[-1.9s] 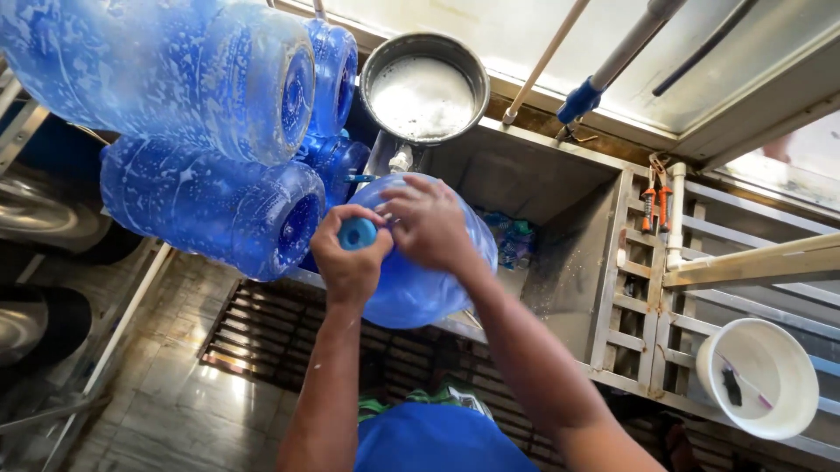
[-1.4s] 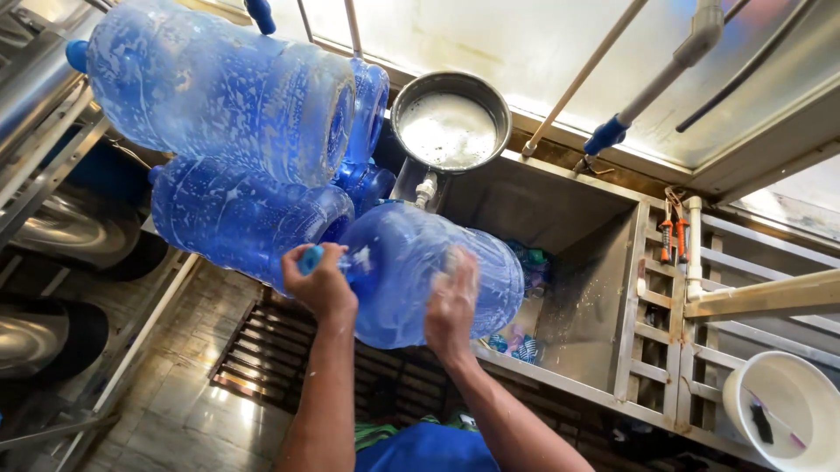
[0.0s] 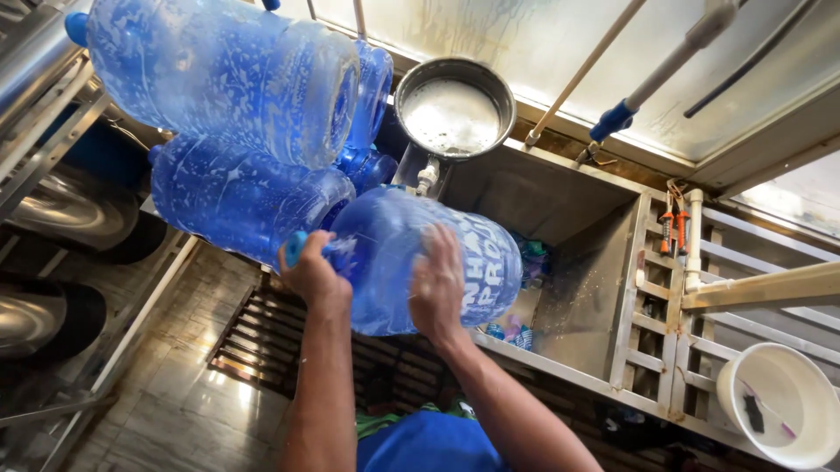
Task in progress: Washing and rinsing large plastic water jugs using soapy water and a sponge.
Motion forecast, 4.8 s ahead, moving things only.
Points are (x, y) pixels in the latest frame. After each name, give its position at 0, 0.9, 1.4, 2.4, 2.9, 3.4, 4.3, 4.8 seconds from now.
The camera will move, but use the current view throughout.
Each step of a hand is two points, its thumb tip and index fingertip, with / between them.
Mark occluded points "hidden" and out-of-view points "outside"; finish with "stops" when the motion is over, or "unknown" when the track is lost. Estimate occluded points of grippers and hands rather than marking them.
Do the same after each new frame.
blue water jug with white lettering: (420, 262) (439, 265) (426, 258) (433, 253) (422, 257) (423, 250) (433, 223) (427, 227)
round blue jug cap: (295, 249) (347, 253) (282, 252) (311, 236) (318, 246) (344, 193) (385, 200) (381, 203)
blue plastic valve nozzle: (612, 122) (612, 122) (612, 122) (612, 122) (612, 122) (612, 122) (612, 122) (586, 122)
grey swivel faucet pipe: (676, 59) (676, 59) (676, 59) (676, 59) (676, 59) (676, 59) (676, 59) outside
left hand: (322, 239)/(307, 237) (377, 262)/(355, 237) (305, 244)/(304, 245) (340, 241)/(323, 222) (336, 252)/(325, 227) (369, 193)/(354, 173) (404, 235)/(405, 201) (397, 240)/(405, 206)
right hand: (426, 258)/(431, 228) (418, 215)/(406, 200) (435, 265)/(435, 234) (516, 251)/(511, 238) (490, 222)/(482, 215) (504, 233)/(500, 245) (633, 108)/(606, 53) (605, 69)/(607, 109)

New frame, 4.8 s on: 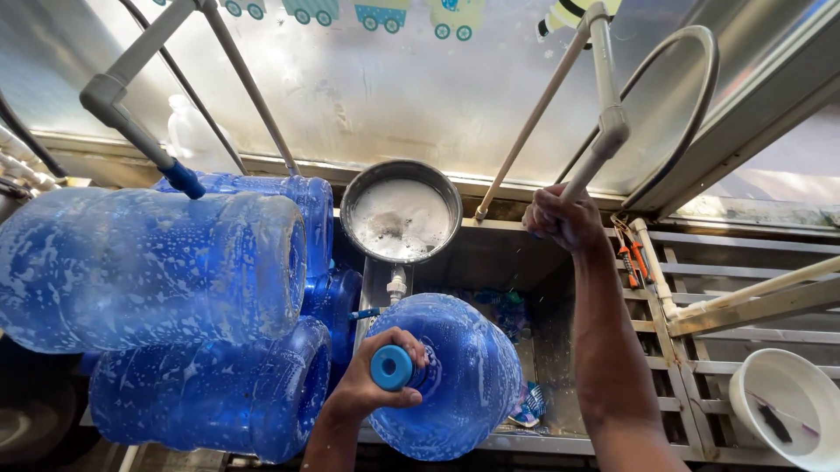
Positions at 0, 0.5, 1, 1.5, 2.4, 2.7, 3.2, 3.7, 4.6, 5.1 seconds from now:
blue water jug with white lettering: (442, 376) (441, 375) (439, 370) (479, 363) (541, 371) (554, 360) (526, 357) (531, 354) (533, 365) (514, 360)
round blue jug cap: (391, 367) (382, 368) (379, 364) (459, 339) (548, 240) (556, 235) (534, 235) (538, 235) (543, 240) (528, 241)
blue plastic valve nozzle: (538, 229) (541, 232) (553, 220) (531, 238) (650, 363) (631, 349) stops
grey swivel faucet pipe: (606, 138) (610, 148) (628, 145) (588, 145) (552, 158) stops
small black cutter: (774, 423) (774, 423) (774, 423) (774, 423) (774, 423) (774, 423) (774, 423) (784, 435) (544, 261) hidden
left hand: (420, 402)/(414, 360) (411, 400)/(409, 359) (407, 392)/(405, 351) (489, 368)/(475, 334) (554, 252)/(539, 244) (569, 242)/(551, 237) (523, 222)/(527, 225) (521, 218)/(529, 220) (523, 228)/(543, 230) (541, 236)/(527, 232)
right hand: (541, 193)/(554, 221) (543, 182)/(545, 213) (570, 169)/(558, 196) (541, 202)/(534, 205) (650, 372)/(663, 351) (635, 324)/(644, 313) (614, 324)/(615, 323) (781, 437)/(796, 428) (537, 276)/(544, 281) (588, 249)/(591, 262)

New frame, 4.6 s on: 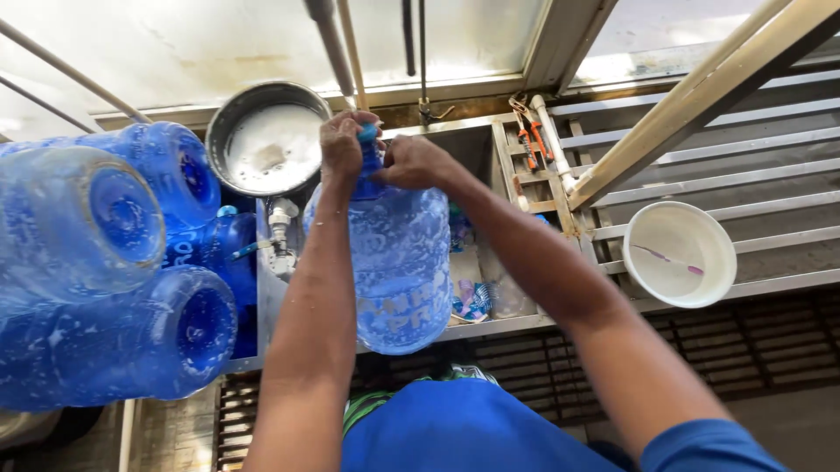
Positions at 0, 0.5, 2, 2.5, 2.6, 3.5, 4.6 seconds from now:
blue water jug with white lettering: (391, 260) (363, 258) (327, 270) (321, 247) (339, 246) (408, 188) (340, 181)
round blue jug cap: (366, 132) (363, 130) (411, 178) (394, 164) (402, 184) (679, 247) (679, 247)
small black cutter: (383, 155) hidden hidden hidden hidden (546, 254) (538, 256)
left hand: (352, 124)/(373, 121) (358, 128)/(350, 127) (346, 249)/(320, 169) (340, 183)/(320, 153) (345, 158)/(327, 142) (404, 122)/(392, 113) (253, 133)/(234, 116)
right hand: (371, 172)/(388, 176) (421, 132)/(434, 145) (311, 181)/(382, 205) (307, 179)/(364, 185) (331, 192)/(387, 183) (540, 260)/(559, 238) (431, 197)/(412, 188)

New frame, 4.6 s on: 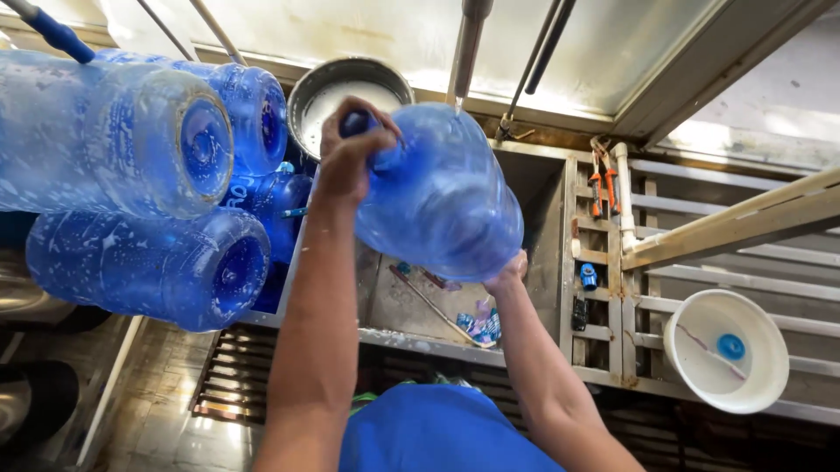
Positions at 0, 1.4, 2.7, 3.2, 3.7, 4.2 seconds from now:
blue water jug with white lettering: (436, 194) (417, 212) (437, 250) (427, 202) (530, 182) (443, 250)
left hand: (388, 136)/(374, 113) (357, 185)/(327, 173) (417, 232)/(395, 212) (365, 196)/(334, 177) (370, 202)/(387, 208) (407, 236)/(426, 250)
right hand: (510, 229)/(492, 214) (503, 222)/(485, 221) (645, 271)/(648, 275) (665, 298)/(668, 296) (545, 225)/(534, 221) (468, 252)/(485, 233)

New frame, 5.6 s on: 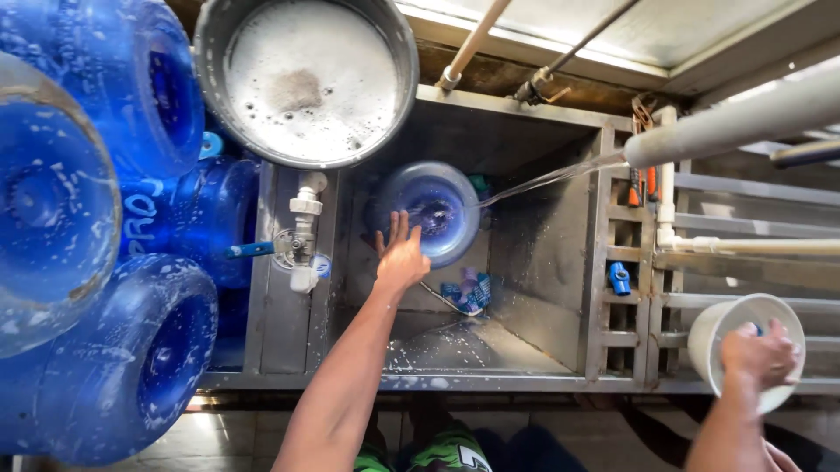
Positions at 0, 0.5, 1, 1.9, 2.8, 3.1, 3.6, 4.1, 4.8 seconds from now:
blue water jug with white lettering: (427, 214) (386, 210) (415, 198) (390, 215) (498, 281) (553, 284) (544, 298) (635, 360) outside
blue valve lever: (251, 249) (247, 265) (259, 248) (220, 214) (258, 256) (258, 256) (258, 256) (258, 256) hidden
left hand: (423, 256)/(416, 224) (284, 250)/(255, 227) (285, 234)/(262, 216) (247, 258)/(246, 231) (435, 263)/(418, 217) (383, 229)/(405, 233) (406, 244)/(428, 245) (492, 269)/(509, 268) outside
right hand: (734, 324)/(750, 316) (379, 205)/(377, 177) (410, 169)/(430, 158) (410, 179)/(428, 180) (550, 291)/(541, 291) (759, 324)/(693, 305) (694, 438)/(728, 306) outside outside

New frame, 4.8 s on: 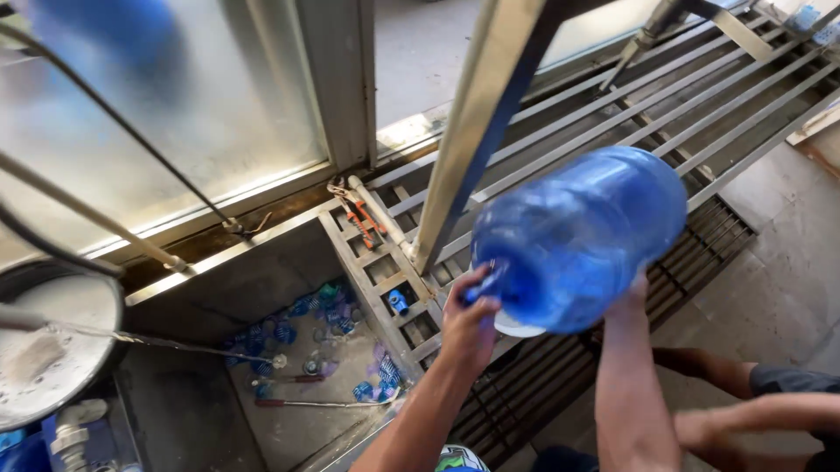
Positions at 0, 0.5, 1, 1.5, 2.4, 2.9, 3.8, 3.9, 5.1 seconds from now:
blue water jug with white lettering: (577, 240) (566, 164) (555, 118) (624, 94) (598, 103) stops
pale blue soapy water jug: outside outside outside outside outside outside outside outside (220, 328)
white plastic bucket: (518, 325) (518, 325) (519, 284) (479, 286) stops
left hand: (492, 307)/(480, 276) (599, 151)/(586, 115) (484, 302)/(464, 290) (445, 310)/(440, 302) (277, 387)/(280, 383) outside outside outside (190, 254)/(173, 240)
right hand: (639, 243)/(606, 219) (572, 181)/(619, 141) (522, 139)/(549, 91) (597, 116)/(627, 64) (521, 132)/(532, 141) (188, 381)/(189, 386) outside outside (186, 240)/(210, 257)

